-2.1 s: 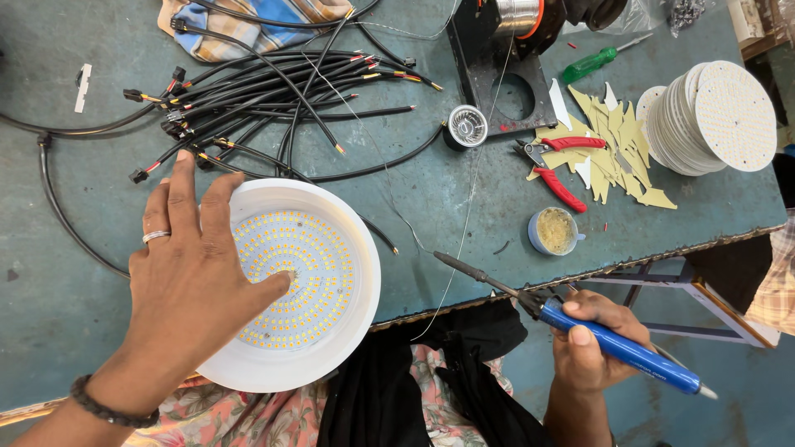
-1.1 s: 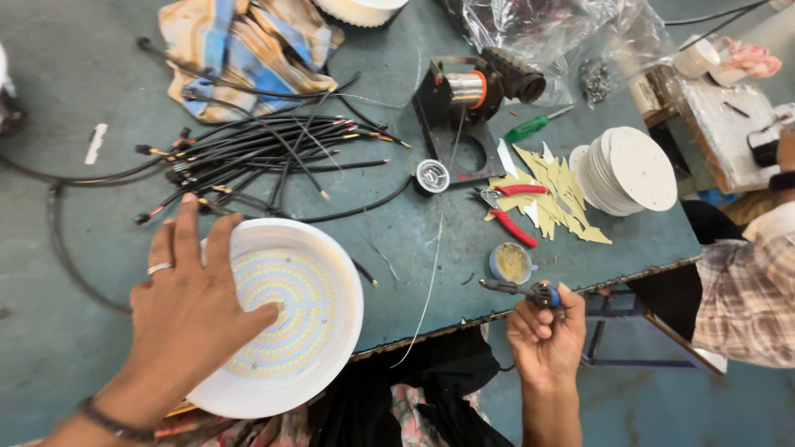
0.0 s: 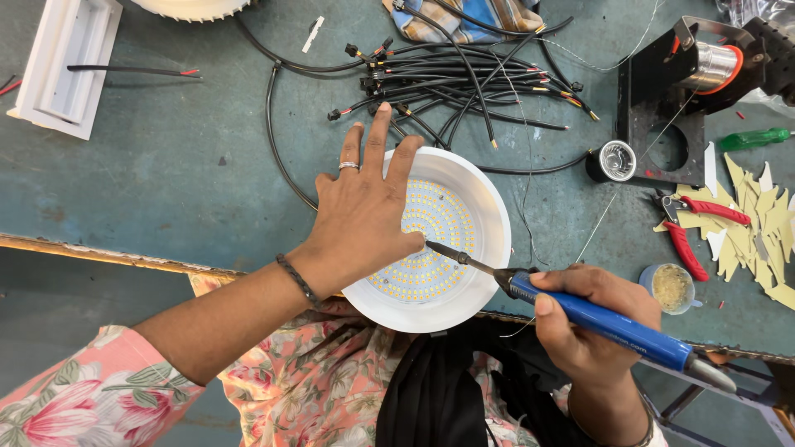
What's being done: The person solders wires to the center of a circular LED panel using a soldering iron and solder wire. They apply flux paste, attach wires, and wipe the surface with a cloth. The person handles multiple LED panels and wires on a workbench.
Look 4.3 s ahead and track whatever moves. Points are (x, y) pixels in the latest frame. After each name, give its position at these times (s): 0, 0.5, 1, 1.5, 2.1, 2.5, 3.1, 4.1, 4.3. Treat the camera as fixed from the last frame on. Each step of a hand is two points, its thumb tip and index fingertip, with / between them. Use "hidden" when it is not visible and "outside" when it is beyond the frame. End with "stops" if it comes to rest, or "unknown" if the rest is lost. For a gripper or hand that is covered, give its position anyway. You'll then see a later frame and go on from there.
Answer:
blue soldering iron: (578, 310) (582, 310) (597, 306) (580, 299) (589, 295) (600, 294) (702, 336) (658, 379) (567, 336)
round white LED light housing: (420, 240) (424, 237) (421, 238) (425, 234) (427, 233) (427, 232) (417, 240) outside outside
left hand: (414, 241)/(412, 138) (415, 237)/(419, 135) (413, 240)/(416, 136) (413, 238)/(416, 133) (417, 236)/(419, 131) (420, 238)/(421, 133) (395, 202)/(399, 117) outside unknown
right hand: (541, 290)/(549, 281) (547, 290)/(556, 283) (567, 288)/(574, 281) (544, 280)/(555, 280) (551, 276)/(558, 268) (565, 276)/(573, 270) (745, 394)/(715, 364) (649, 419)/(675, 401) (571, 368)/(560, 355)

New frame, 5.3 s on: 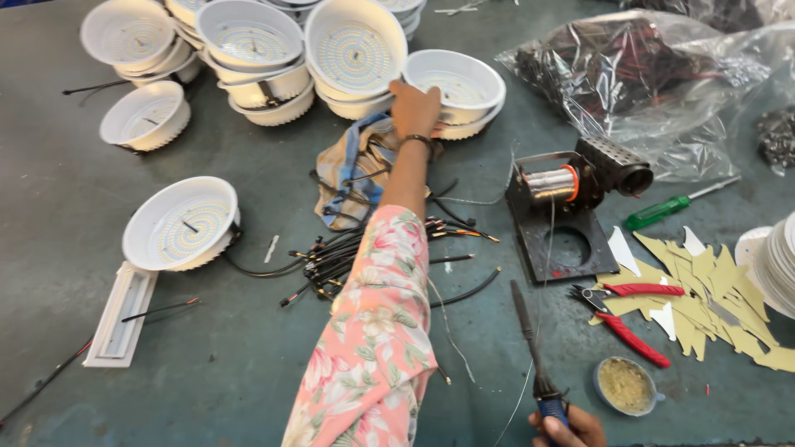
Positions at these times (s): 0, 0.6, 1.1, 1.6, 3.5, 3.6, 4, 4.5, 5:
blue soldering iron: (543, 382) (532, 402) (537, 404) (538, 410) hidden hidden hidden hidden hidden
round white LED light housing: (452, 87) (478, 65) (483, 69) (494, 83) outside outside outside outside hidden
round white LED light housing: (181, 225) (181, 225) (181, 225) (181, 225) (181, 225) (181, 225) (190, 216) (86, 228) (180, 317)
round white LED light housing: (462, 122) (462, 122) (462, 122) (493, 131) outside outside outside outside hidden
left hand: (440, 74)/(400, 76) (462, 58)/(420, 66) (443, 57)/(425, 56) (470, 84)/(445, 93) outside outside (235, 246)/(211, 242) (147, 301)/(122, 297) (211, 384)/(196, 376)
right hand: (540, 412)/(532, 406) (530, 438)/(524, 426) (533, 444)/(524, 434) outside/(533, 435) unknown

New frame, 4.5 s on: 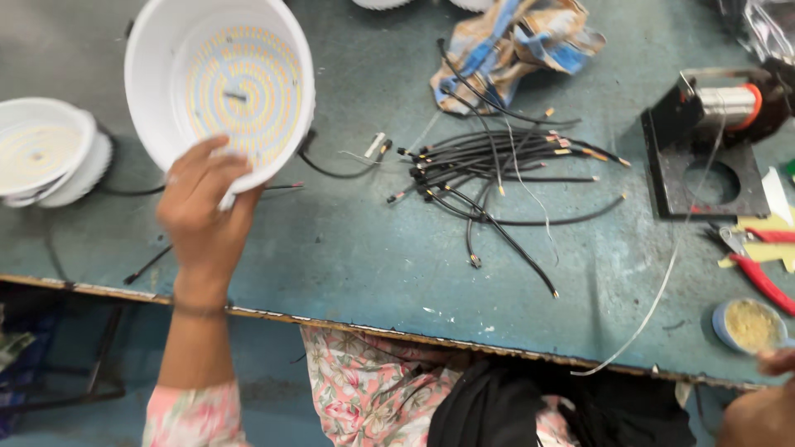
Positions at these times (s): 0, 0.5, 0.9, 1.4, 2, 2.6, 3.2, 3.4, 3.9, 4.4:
round white LED light housing: (221, 89) (297, 199) (251, 203) (208, 227) (401, 234) stops
left hand: (265, 180)/(248, 170) (317, 268)/(306, 259) (291, 238)/(272, 228) (220, 289)/(189, 279) (402, 299)/(399, 286) (437, 340)/(452, 340) (452, 360)/(467, 358) (464, 369)/(471, 369) (466, 368)/(475, 372) (473, 379)/(487, 385)
right hand: outside/(780, 360) outside outside (752, 233)/(738, 199) (487, 411)/(466, 366) (495, 403)/(486, 385) (498, 417)/(509, 416) (494, 422)/(504, 428) (497, 420)/(511, 420) (496, 424)/(509, 423)

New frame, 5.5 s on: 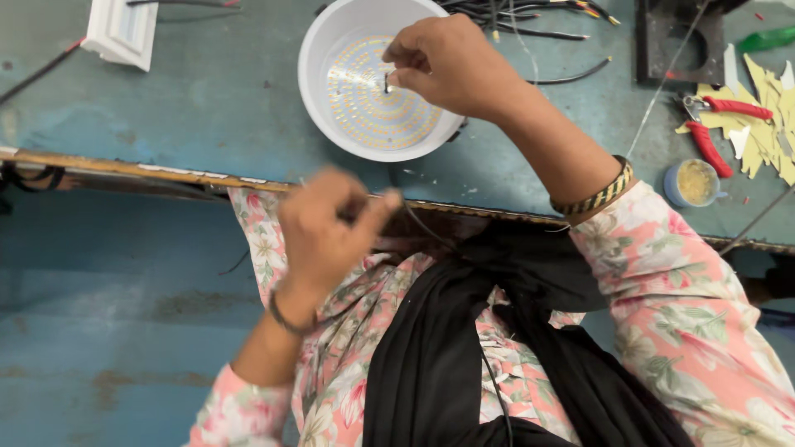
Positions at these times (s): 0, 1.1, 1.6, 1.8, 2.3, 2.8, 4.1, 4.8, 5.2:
round white LED light housing: (383, 77) (391, 84) (395, 90) (395, 91) (388, 84) (378, 77) (446, 242) (471, 227) (473, 243)
left hand: (397, 197)/(365, 207) (381, 95)/(381, 71) (392, 96)/(387, 90) (391, 98)/(385, 90) (421, 173)/(397, 100) (370, 82)/(365, 83) (437, 217)/(433, 213) (460, 198)/(456, 193) (459, 204)/(455, 201)
right hand: (393, 76)/(393, 55) (395, 86)/(394, 55) (399, 93)/(399, 79) (393, 90)/(395, 76) (470, 142)/(470, 133) (428, 155)/(432, 141) (477, 275)/(477, 248) (517, 264)/(533, 243) (515, 286)/(545, 245)

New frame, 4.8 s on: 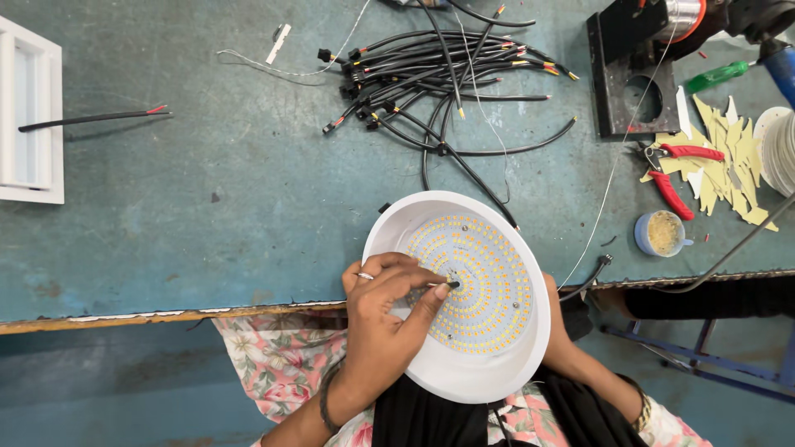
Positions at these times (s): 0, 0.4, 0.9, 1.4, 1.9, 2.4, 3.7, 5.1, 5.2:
round white LED light housing: (456, 296) (458, 306) (456, 309) (447, 310) (437, 318) (438, 316) (404, 225) (412, 234) (414, 236)
left hand: (447, 293)/(441, 285) (446, 297)/(440, 292) (447, 307)/(445, 296) (446, 305)/(446, 298) (449, 310)/(449, 303) (446, 309)/(445, 300) (398, 226)/(398, 218) (408, 237)/(405, 230) (409, 239)/(406, 233)
right hand: (501, 310)/(514, 286) (500, 324)/(524, 280) (492, 337)/(509, 289) (479, 341)/(493, 290) (474, 320)/(473, 317) (476, 312)/(465, 298) (457, 285)/(420, 254) (423, 335)/(419, 315) (436, 341)/(438, 319)

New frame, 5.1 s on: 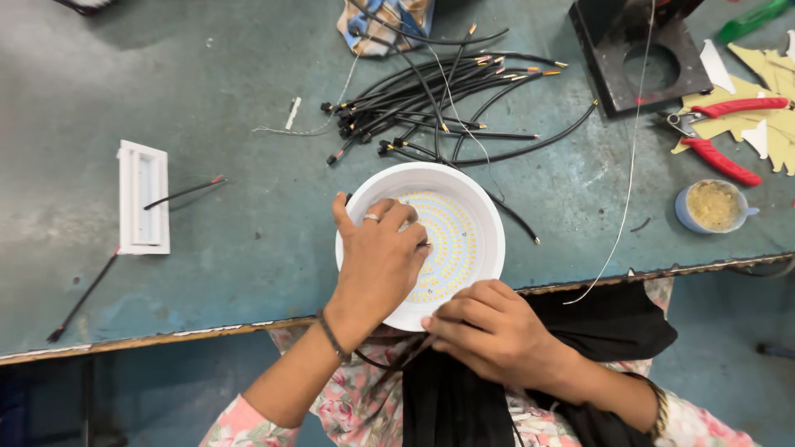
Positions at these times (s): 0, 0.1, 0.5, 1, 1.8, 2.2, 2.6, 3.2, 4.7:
round white LED light housing: (420, 246) (419, 247) (417, 250) (422, 252) (417, 253) (415, 251) (413, 249) (418, 248) (486, 253)
left hand: (424, 251)/(420, 244) (422, 251)/(419, 246) (416, 255)/(415, 252) (416, 250)/(415, 251) (419, 259)/(421, 251) (410, 262)/(415, 256) (417, 258)/(415, 251) (422, 255)/(420, 247) (482, 262)/(484, 254)
right hand: (438, 341)/(425, 319) (448, 345)/(441, 321) (464, 264)/(441, 246) (456, 286)/(430, 256) (483, 296)/(479, 280) (482, 290)/(477, 277) (477, 285)/(472, 275) (439, 257)/(441, 245) (552, 228)/(531, 164)

